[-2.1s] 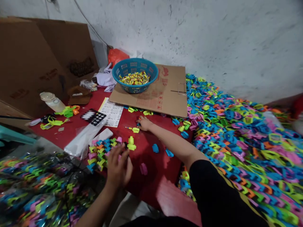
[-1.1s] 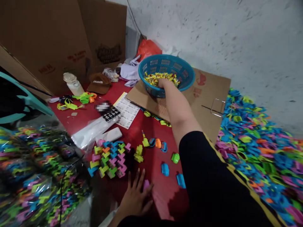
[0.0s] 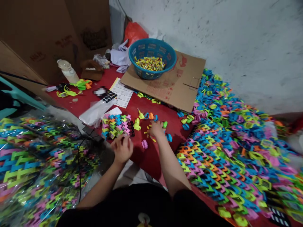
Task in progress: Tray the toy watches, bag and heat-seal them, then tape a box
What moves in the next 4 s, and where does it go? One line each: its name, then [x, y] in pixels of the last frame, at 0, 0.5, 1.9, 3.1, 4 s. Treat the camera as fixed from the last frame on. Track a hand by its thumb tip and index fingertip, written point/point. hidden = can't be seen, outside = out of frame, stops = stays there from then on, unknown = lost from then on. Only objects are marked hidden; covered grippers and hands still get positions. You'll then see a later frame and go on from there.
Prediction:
yellow toy watch: [142, 116] hidden hidden hidden [165, 130]
black tray of toy watches: [117, 126] [117, 126] [117, 126] [117, 126] [122, 131]
left hand: [130, 142]/[130, 137] [128, 143]/[127, 145] [140, 148]/[138, 149] [141, 151]/[144, 146] [136, 121]/[132, 124]
right hand: [146, 130]/[148, 121] [138, 108]/[139, 107] [146, 125]/[147, 126] [147, 134]/[148, 133] [155, 133]/[156, 130]

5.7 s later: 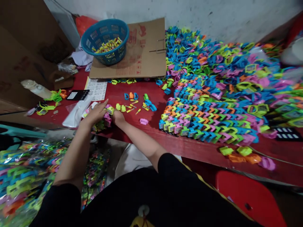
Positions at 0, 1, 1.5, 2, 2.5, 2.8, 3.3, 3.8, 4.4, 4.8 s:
blue toy watch: [126, 96] [137, 114] [136, 125] [139, 125] [141, 124] [142, 125] [137, 127] [136, 124] stops
yellow toy watch: [124, 108] [124, 108] [124, 108] [124, 108] [124, 108] [124, 108] [126, 112] [129, 117] [133, 119] [136, 118]
left hand: [105, 110]/[107, 100] [139, 116]/[138, 118] [136, 128]/[137, 129] [140, 128]/[139, 133] [141, 128]/[140, 131] [141, 129]/[142, 132] [127, 108]/[126, 107] [131, 119]/[130, 121] [134, 120]/[135, 124] [136, 118]/[137, 125]
right hand: [111, 115]/[111, 114] [147, 132]/[146, 131] [146, 129]/[144, 133] [147, 127]/[141, 127] [148, 127]/[141, 129] [145, 127]/[141, 130] [143, 129]/[140, 126] [135, 110]/[136, 106] [143, 120]/[140, 128] [145, 119]/[143, 130]

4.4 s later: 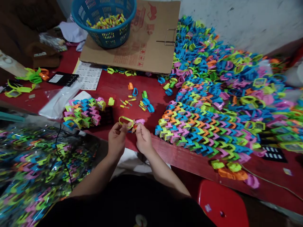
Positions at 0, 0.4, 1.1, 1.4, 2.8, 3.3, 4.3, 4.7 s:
yellow toy watch: [126, 122] [130, 122] [130, 133] [131, 142] stops
yellow toy watch: [111, 102] [111, 102] [111, 102] [108, 103] [135, 132] [129, 137] [132, 134] [132, 134]
pink toy watch: [141, 122] [141, 122] [141, 122] [141, 122] [141, 122] [141, 122] [129, 118] [121, 122]
left hand: [127, 124]/[127, 127] [130, 123]/[129, 129] [121, 111]/[116, 105] [116, 100]/[117, 98] [137, 134]/[134, 132] [131, 140]/[128, 141] [128, 117]/[128, 121] [122, 124]/[123, 126]
right hand: [137, 125]/[133, 133] [141, 125]/[136, 135] [139, 132]/[137, 131] [127, 113]/[123, 109] [146, 133]/[142, 140] [136, 136]/[135, 142] [139, 108]/[140, 106] [130, 115]/[128, 113]

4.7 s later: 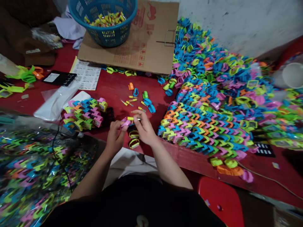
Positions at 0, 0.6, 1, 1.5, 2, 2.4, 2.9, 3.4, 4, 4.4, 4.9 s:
blue toy watch: [147, 102] [147, 102] [147, 102] [147, 102] [146, 98] [145, 95] [130, 117] [132, 116] [125, 111] [131, 109] [138, 106]
left hand: [126, 125]/[127, 127] [130, 130]/[135, 132] [130, 130]/[135, 132] [128, 130]/[133, 131] [147, 102]/[151, 101] [146, 101]/[142, 101] [129, 122]/[132, 123] [129, 122]/[134, 124] [128, 117]/[128, 120] [136, 98]/[134, 101] unknown
right hand: [134, 116]/[132, 114] [143, 124]/[142, 138] [140, 124]/[142, 139] [132, 125]/[133, 130] [132, 122]/[133, 120] [140, 111]/[139, 108] [137, 122]/[136, 125] [140, 121]/[135, 120] [136, 114]/[133, 112] [140, 113]/[138, 112] [140, 112]/[138, 113]

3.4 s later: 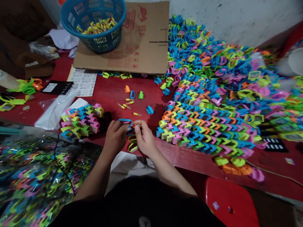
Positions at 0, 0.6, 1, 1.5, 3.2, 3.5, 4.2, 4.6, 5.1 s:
blue toy watch: [125, 122] [121, 117] [125, 115] [129, 114] stops
blue toy watch: [133, 95] [133, 95] [133, 95] hidden [123, 119] stops
orange toy watch: [127, 90] [127, 90] [127, 90] [127, 90] hidden [125, 85] [129, 117] [130, 119] [134, 116]
green toy watch: [141, 95] [141, 95] [141, 95] [141, 95] [141, 95] [141, 95] [141, 95] [141, 95] [135, 105]
left hand: [125, 127]/[130, 128] [125, 121]/[126, 124] [132, 101]/[130, 104] unknown
right hand: [135, 126]/[131, 125] [133, 118]/[130, 116] [138, 116]/[136, 114] [137, 115]/[135, 116] [128, 101]/[127, 101] [130, 105]/[131, 101] [138, 122]/[137, 125] [135, 122]/[137, 126] [135, 118]/[132, 114]

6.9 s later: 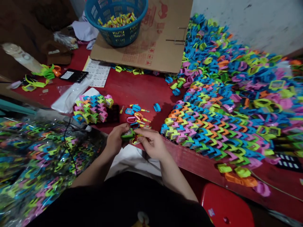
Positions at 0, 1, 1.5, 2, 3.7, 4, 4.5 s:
yellow toy watch: [136, 142] [136, 142] [136, 142] [136, 142] [136, 142] [135, 130] [120, 123]
green toy watch: [128, 135] [117, 111] [122, 110] [115, 111] hidden hidden hidden
black tray of toy watches: [94, 109] [97, 110] [98, 111] [98, 111] stops
left hand: [130, 127]/[126, 136] [96, 104]/[94, 95] [97, 105]/[95, 95] [97, 106]/[95, 95] [114, 110]/[117, 100] stops
right hand: [137, 136]/[130, 133] [111, 113]/[111, 111] [113, 113]/[114, 113] [112, 116]/[110, 113] [117, 125]/[113, 120] [145, 135]/[142, 133] [115, 127]/[114, 124]

